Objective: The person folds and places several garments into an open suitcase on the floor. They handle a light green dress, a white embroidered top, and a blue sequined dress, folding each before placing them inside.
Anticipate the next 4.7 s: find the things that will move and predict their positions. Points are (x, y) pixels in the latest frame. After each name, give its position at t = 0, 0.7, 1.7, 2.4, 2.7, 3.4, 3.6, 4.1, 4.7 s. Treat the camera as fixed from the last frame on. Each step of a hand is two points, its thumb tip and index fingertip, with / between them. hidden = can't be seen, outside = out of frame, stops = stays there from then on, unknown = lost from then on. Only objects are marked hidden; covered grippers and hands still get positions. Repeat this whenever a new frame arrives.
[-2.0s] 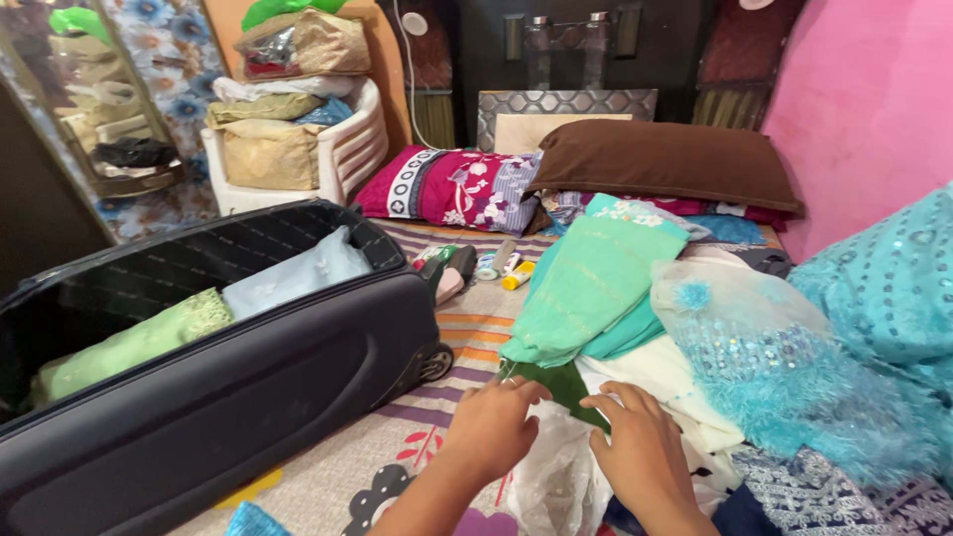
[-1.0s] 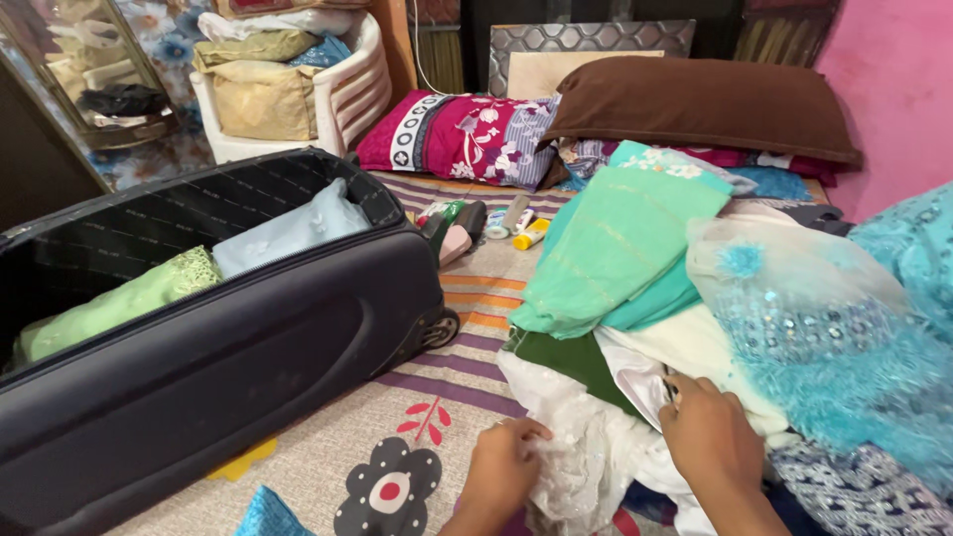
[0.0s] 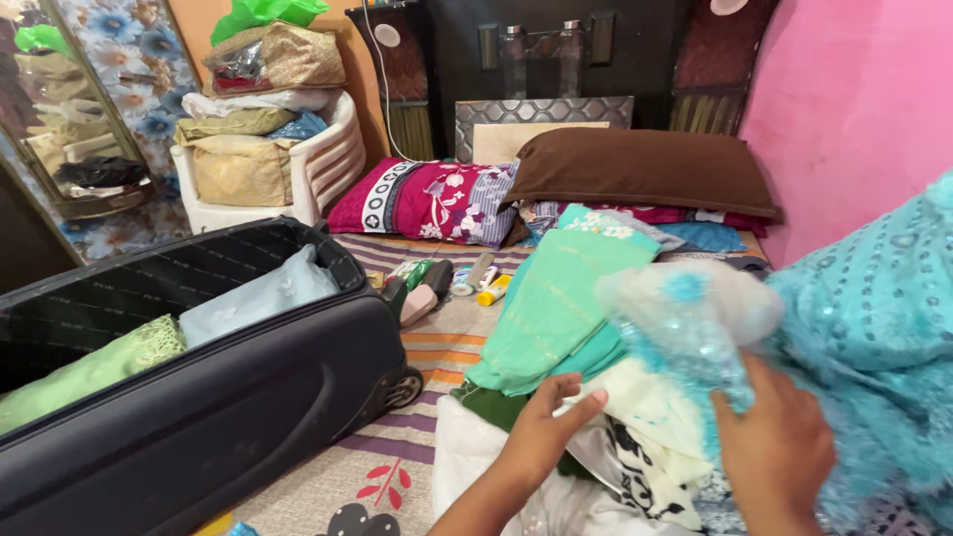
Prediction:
white embroidered top with blue fringe: (692, 328) (606, 388) (426, 467) (424, 475) (444, 474) (430, 461) (476, 415) (411, 399) (463, 463)
left hand: (601, 393)/(578, 375) (497, 386)/(500, 388) (345, 414)/(333, 391) (401, 481)/(371, 398) (401, 505)/(389, 424) (433, 485)/(436, 417) (444, 459)/(439, 416) (365, 286)/(404, 296) (412, 364)/(434, 347)
right hand: (714, 398)/(745, 353) (516, 521)/(509, 387) (524, 426)/(545, 381) (540, 439)/(564, 397) (556, 475)/(598, 428) (524, 369)/(517, 324) (565, 339)/(601, 295) (533, 362)/(507, 373) (583, 353)/(582, 312)

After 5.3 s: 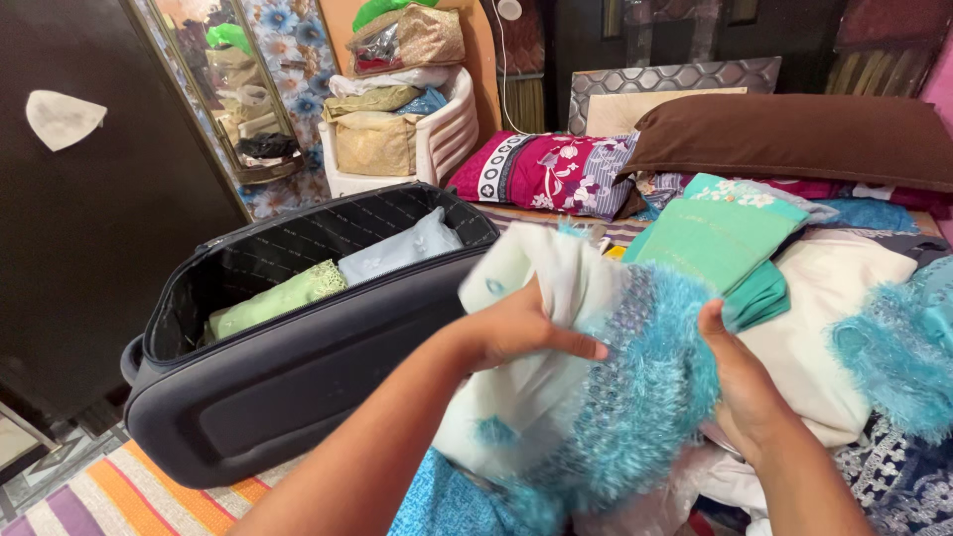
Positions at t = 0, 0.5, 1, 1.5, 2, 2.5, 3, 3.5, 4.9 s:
white embroidered top with blue fringe: (588, 372) (601, 387) (631, 396) (646, 376) (671, 356) (575, 357) (626, 342) (626, 322) (597, 399)
left hand: (595, 357)/(589, 270) (585, 281)/(570, 265) (567, 376)/(596, 294) (563, 324)/(530, 276) (603, 370)/(596, 304) (559, 299)/(559, 309) (579, 259)/(591, 266) (443, 320)/(519, 331) (499, 387)/(496, 421)
right hand: (716, 310)/(677, 318) (670, 308)/(733, 278) (650, 374)/(688, 240) (722, 339)/(721, 277) (719, 287)/(831, 219) (582, 326)/(626, 274) (698, 313)/(666, 316) (704, 326)/(682, 308) (625, 388)/(639, 372)

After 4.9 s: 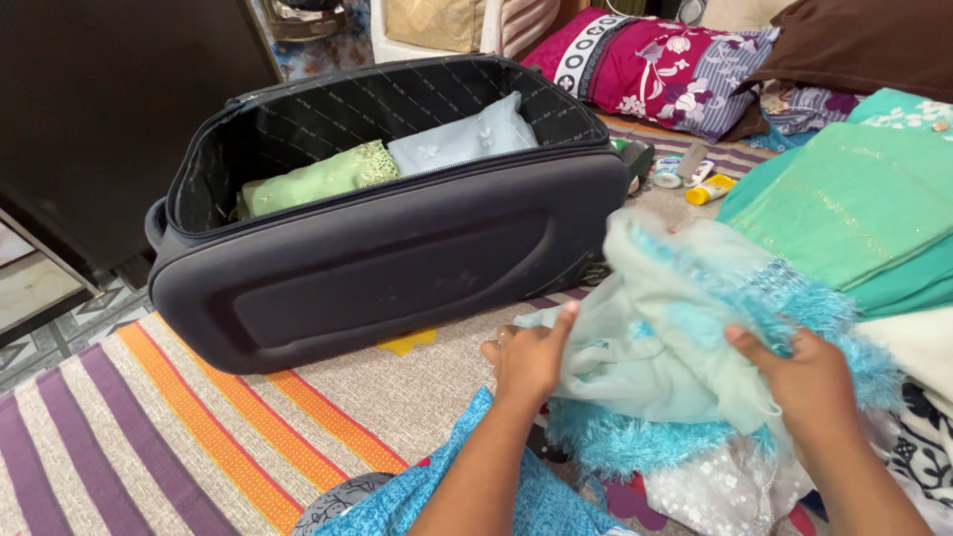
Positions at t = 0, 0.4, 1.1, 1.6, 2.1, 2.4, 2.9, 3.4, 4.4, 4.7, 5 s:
white embroidered top with blue fringe: (692, 342) (705, 311) (661, 357) (657, 357) (670, 370) (662, 375) (657, 376) (639, 370) (665, 337) (642, 311) (655, 276)
left hand: (577, 311)/(559, 346) (594, 328)/(586, 328) (580, 351)/(570, 330) (611, 363)/(567, 302) (575, 409)/(590, 398) (580, 477)/(590, 369) (530, 372)/(553, 348) (553, 350)/(515, 349) (580, 338)/(592, 325) (567, 292)/(588, 287) (568, 256)/(598, 260)
right hand: (731, 335)/(747, 319) (797, 282)/(812, 264) (631, 388)/(640, 320) (705, 360)/(689, 329) (770, 375)/(734, 349) (736, 430)/(717, 352) (727, 397)/(750, 355) (709, 342)/(740, 330) (738, 342)/(756, 329) (750, 309)/(731, 325) (741, 328)/(692, 337)

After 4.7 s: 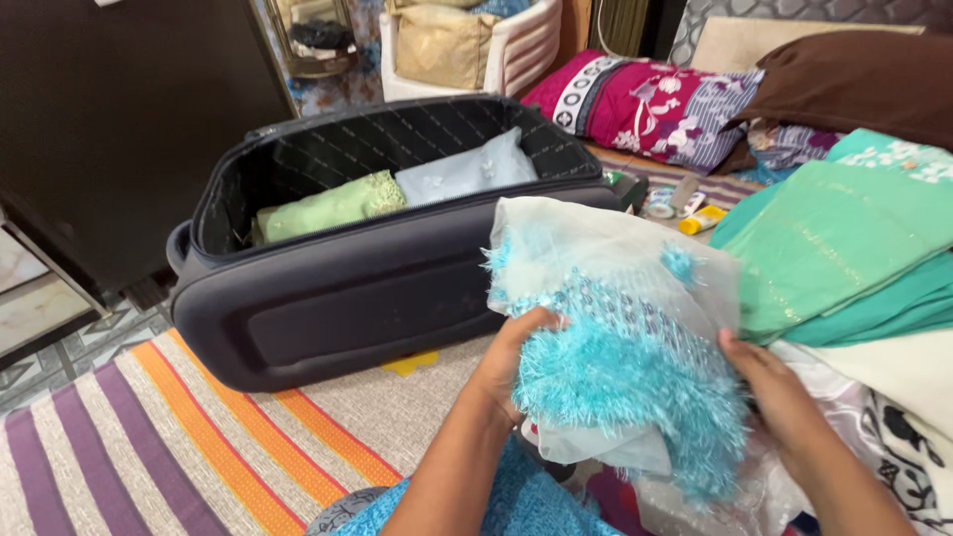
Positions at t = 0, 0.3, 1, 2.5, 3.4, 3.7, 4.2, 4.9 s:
white embroidered top with blue fringe: (618, 335) (624, 304) (236, 102) (293, 220) (288, 206) (269, 209) stops
left hand: (557, 320)/(577, 315) (557, 286)/(584, 290) (291, 148)/(312, 148) (274, 239)/(273, 202) (300, 249)/(326, 232) (338, 215)/(369, 199) (522, 260)/(553, 220) (851, 370)/(936, 320)
right hand: (729, 338)/(714, 354) (721, 356)/(677, 364) (472, 159)/(491, 138) (422, 260)/(404, 224) (394, 207)/(400, 206) (424, 216)/(443, 225) (562, 268)/(568, 214) outside

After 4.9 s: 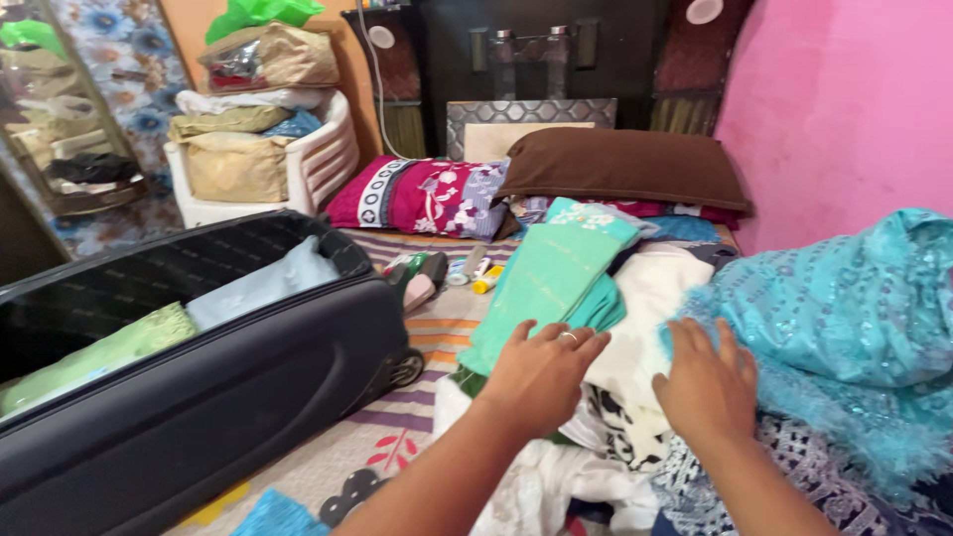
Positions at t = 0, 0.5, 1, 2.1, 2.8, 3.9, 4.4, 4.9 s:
blue sequined dress: (841, 335) (858, 315) (863, 310) (381, 416) (378, 442) (391, 407) (389, 396) (383, 462)
left hand: (571, 384)/(603, 334) (660, 386)/(690, 341) (634, 358)/(644, 317) outside/(407, 500) outside/(355, 535) (390, 449)/(355, 408) (371, 436)/(363, 410) (371, 389)/(370, 355)
right hand: (658, 378)/(676, 318) (781, 350)/(766, 332) (789, 334)/(774, 312) (401, 494)/(404, 494) outside/(427, 535) (479, 383)/(494, 371) (550, 330)/(498, 329) (516, 399)/(516, 357)

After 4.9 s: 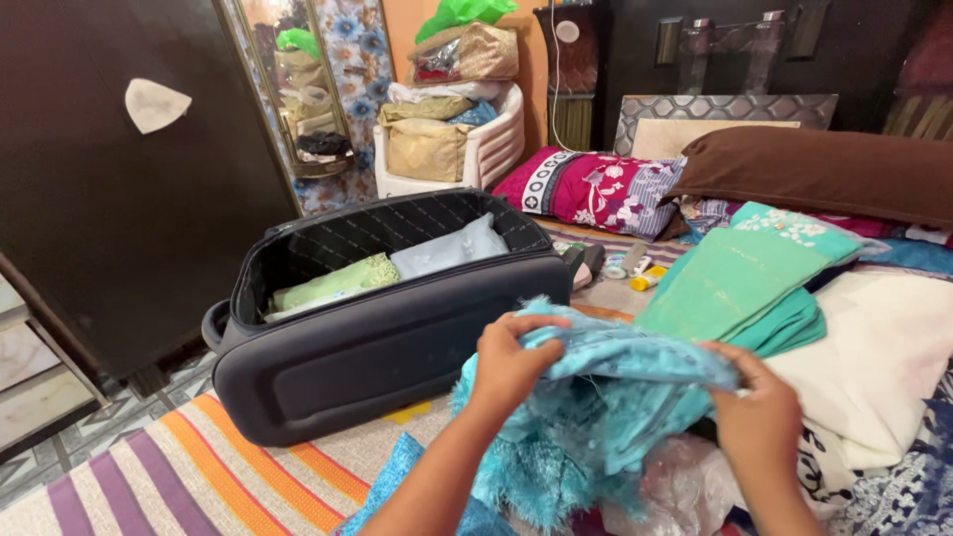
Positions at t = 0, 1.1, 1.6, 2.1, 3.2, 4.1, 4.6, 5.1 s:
blue sequined dress: (588, 402) (614, 397) (600, 431) (572, 443) (601, 419) (594, 385) (559, 419) (615, 399)
left hand: (563, 345)/(561, 316) (467, 325)/(473, 294) (467, 342)/(460, 351) (569, 296)/(574, 300) (471, 321)/(485, 291) (439, 250)/(446, 244) (478, 315)/(501, 302) (396, 291)/(402, 261)
right hand: (697, 386)/(703, 346) (778, 253)/(754, 224) (710, 345)/(724, 330) (581, 345)/(596, 292) (680, 348)/(692, 330) (806, 334)/(803, 296) (636, 356)/(626, 323) (778, 267)/(771, 239)

